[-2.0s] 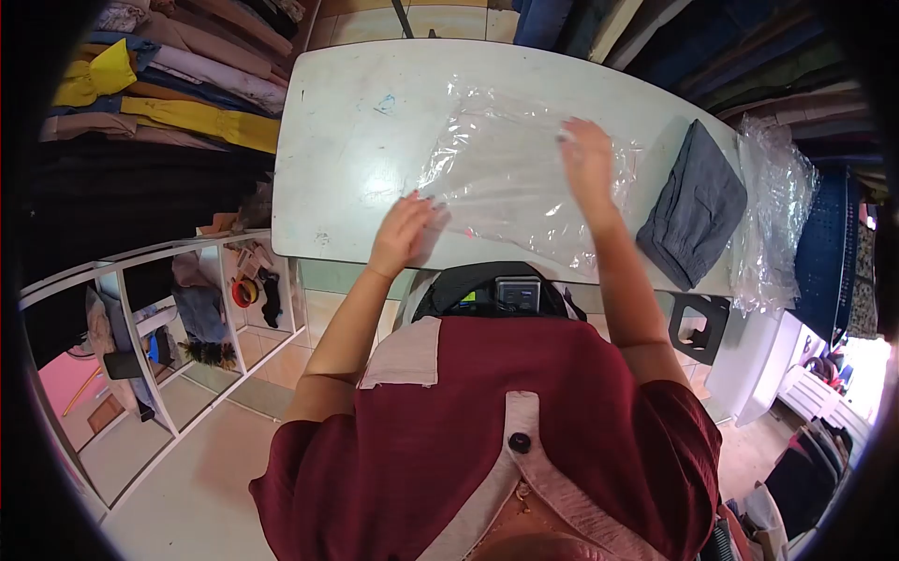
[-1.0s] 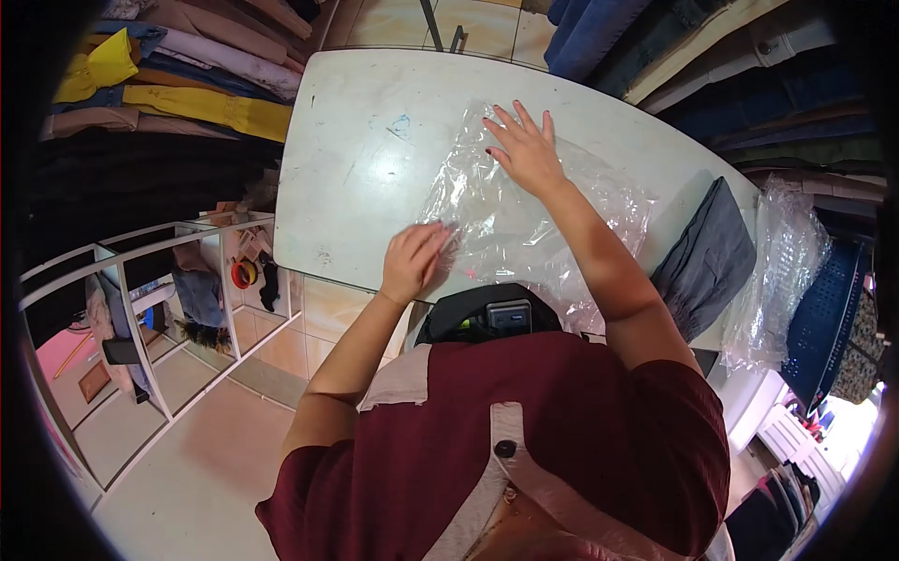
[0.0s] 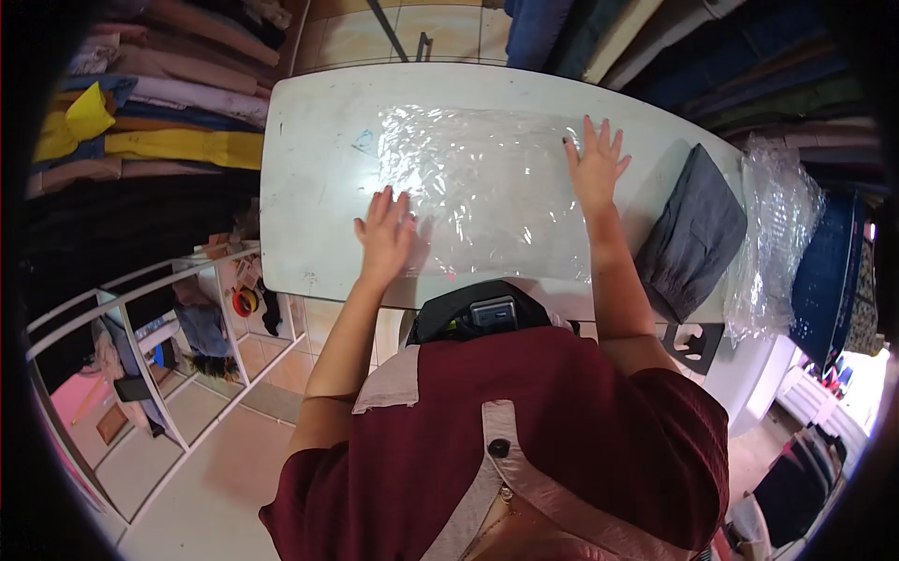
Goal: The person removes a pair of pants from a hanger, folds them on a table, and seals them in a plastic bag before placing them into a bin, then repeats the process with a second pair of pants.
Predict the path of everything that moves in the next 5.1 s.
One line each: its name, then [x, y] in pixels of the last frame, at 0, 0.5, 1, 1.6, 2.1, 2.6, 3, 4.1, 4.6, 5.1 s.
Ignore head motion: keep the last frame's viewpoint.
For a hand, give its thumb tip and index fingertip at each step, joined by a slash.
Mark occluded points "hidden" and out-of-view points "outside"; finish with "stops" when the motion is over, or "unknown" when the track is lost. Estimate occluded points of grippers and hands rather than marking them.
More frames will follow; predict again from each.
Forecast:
clear plastic bag: [487, 189] [485, 184] [490, 185] [470, 179] [472, 183] [486, 188] [486, 188] [494, 188] [479, 189] [484, 197]
folded gray pants: [694, 231] [694, 231] [694, 231] [691, 238] [670, 230] [644, 230] [649, 236] [648, 218] [662, 221] [594, 284]
left hand: [410, 223]/[396, 193] [417, 148]/[397, 117] [417, 232]/[403, 196] [382, 226]/[382, 199] [434, 215]/[437, 187] [637, 258]/[615, 237] [649, 266]/[635, 246] [516, 259]/[512, 222] [496, 253]/[500, 227] [478, 232]/[491, 213]
right hand: [559, 145]/[577, 118] [527, 159]/[537, 126] [500, 252]/[504, 216] [684, 239]/[707, 232] [642, 249]/[667, 232] [682, 263]/[700, 258] [688, 263]/[711, 245] [657, 270]/[666, 234] [675, 269]/[681, 246] [649, 325]/[630, 299]

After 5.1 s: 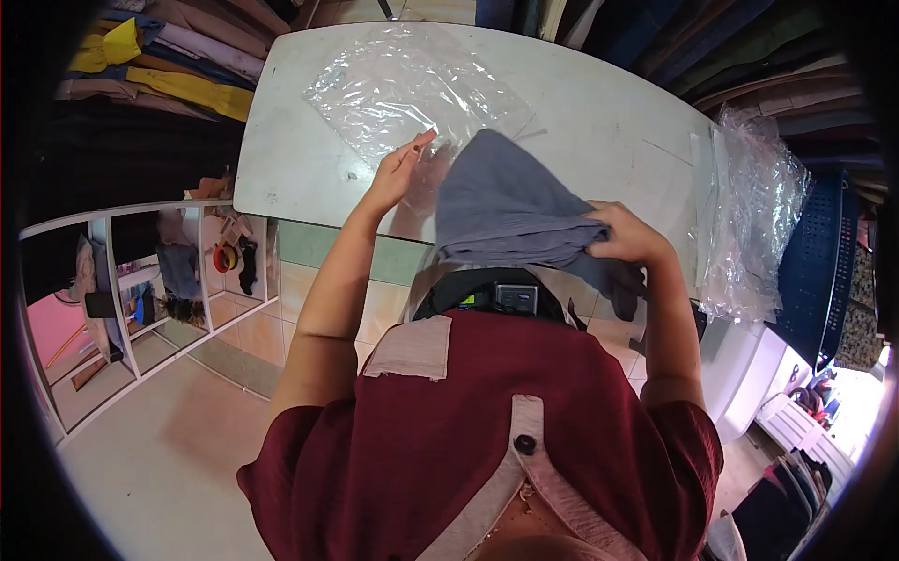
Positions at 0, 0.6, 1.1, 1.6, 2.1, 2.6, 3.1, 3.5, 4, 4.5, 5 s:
clear plastic bag: [419, 107] [429, 105] [438, 102] [418, 101] [393, 96] [384, 94] [418, 98] [419, 101] [424, 106] stops
folded gray pants: [541, 220] [490, 148] [466, 133] [420, 123] [394, 94] [390, 89] [424, 94] [426, 99] [430, 105] stops
left hand: [417, 147]/[433, 135] [452, 152]/[471, 135] [421, 183]/[407, 159] [412, 199]/[412, 177] [410, 200]/[407, 179] [411, 192]/[396, 158] [395, 189]/[407, 167] [405, 198]/[410, 173] [414, 213]/[408, 175] [416, 211]/[410, 173] [400, 177]/[409, 173]
right hand: [596, 253]/[574, 225] [517, 200]/[511, 167] [482, 170]/[489, 141] [460, 198]/[449, 143] [443, 136]/[414, 113] [500, 122]/[493, 102] [522, 164]/[511, 148] [490, 168]/[470, 152] [518, 187]/[497, 171] [505, 159]/[498, 154] [506, 148]/[500, 145]

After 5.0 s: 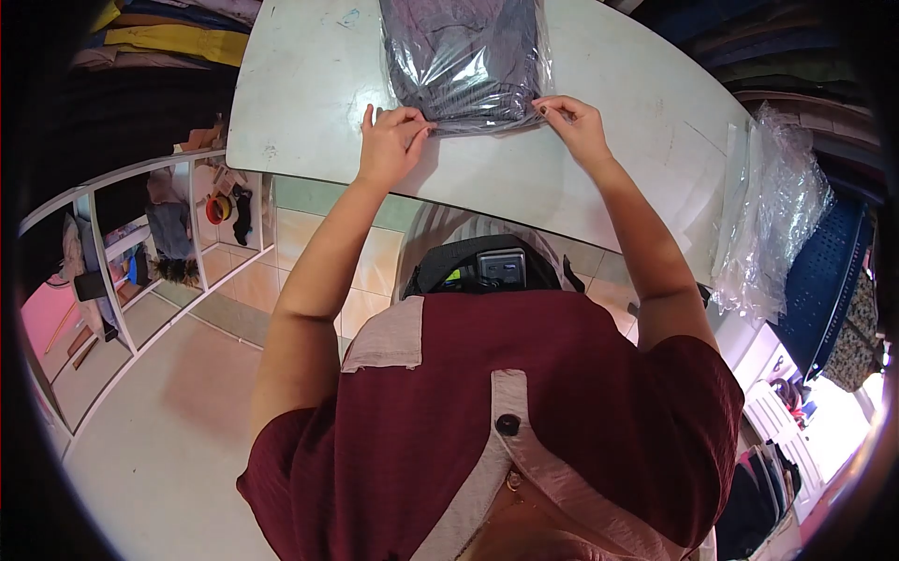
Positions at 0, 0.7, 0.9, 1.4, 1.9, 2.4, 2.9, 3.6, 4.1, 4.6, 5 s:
clear plastic bag: [465, 53] [464, 52] [465, 51] [465, 53] [465, 53] [465, 48] [463, 38] [510, 33] [493, 85] stops
folded gray pants: [464, 52] [462, 52] [463, 51] [463, 53] [464, 53] [463, 48] [461, 37] [510, 33] [495, 86] stops
left hand: [422, 131]/[432, 127] [425, 125]/[427, 127] [425, 126]/[429, 130] [408, 130]/[404, 122] [385, 124]/[377, 131] [486, 139]/[469, 87] [489, 142]/[472, 86] [451, 62]/[450, 52] [395, 69]/[416, 82] [402, 77]/[418, 92] [399, 78]/[418, 91]
right hand: [545, 109]/[538, 105] [513, 126]/[493, 119] [508, 134]/[491, 118] [507, 134]/[490, 118] [509, 131]/[489, 118] [508, 132]/[491, 118] [508, 131]/[489, 114] [710, 28]/outside [566, 111]/[596, 84] [545, 86]/[571, 58] [573, 107]/[599, 88]

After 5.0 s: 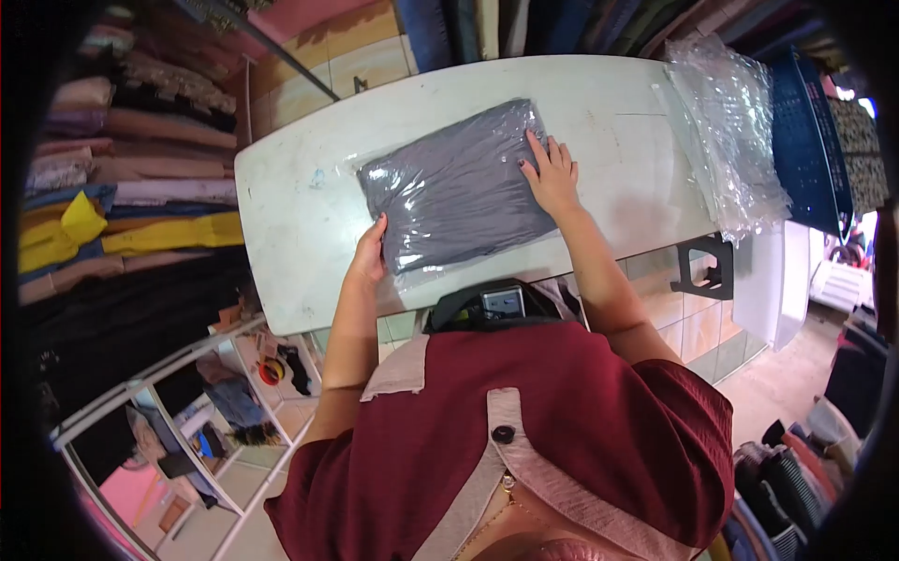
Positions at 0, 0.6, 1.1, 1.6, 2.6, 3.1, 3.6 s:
clear plastic bag: [458, 187] [557, 247] [695, 332] [769, 335] [781, 290] [747, 287] [759, 289]
folded gray pants: [458, 187] [557, 247] [694, 334] [769, 336] [781, 290] [747, 287] [759, 289]
left hand: [382, 213]/[401, 215] [462, 234]/[475, 238] [686, 290]/[679, 299] [768, 297]/[760, 305] [768, 296]/[764, 293] [708, 322]/[705, 319] [748, 300]/[743, 297]
right hand: [524, 165]/[535, 136] [617, 257]/[618, 252] [708, 367]/[704, 362] [771, 375]/[771, 368] [794, 295]/[795, 290] [773, 285]/[771, 283] [775, 280]/[773, 272]

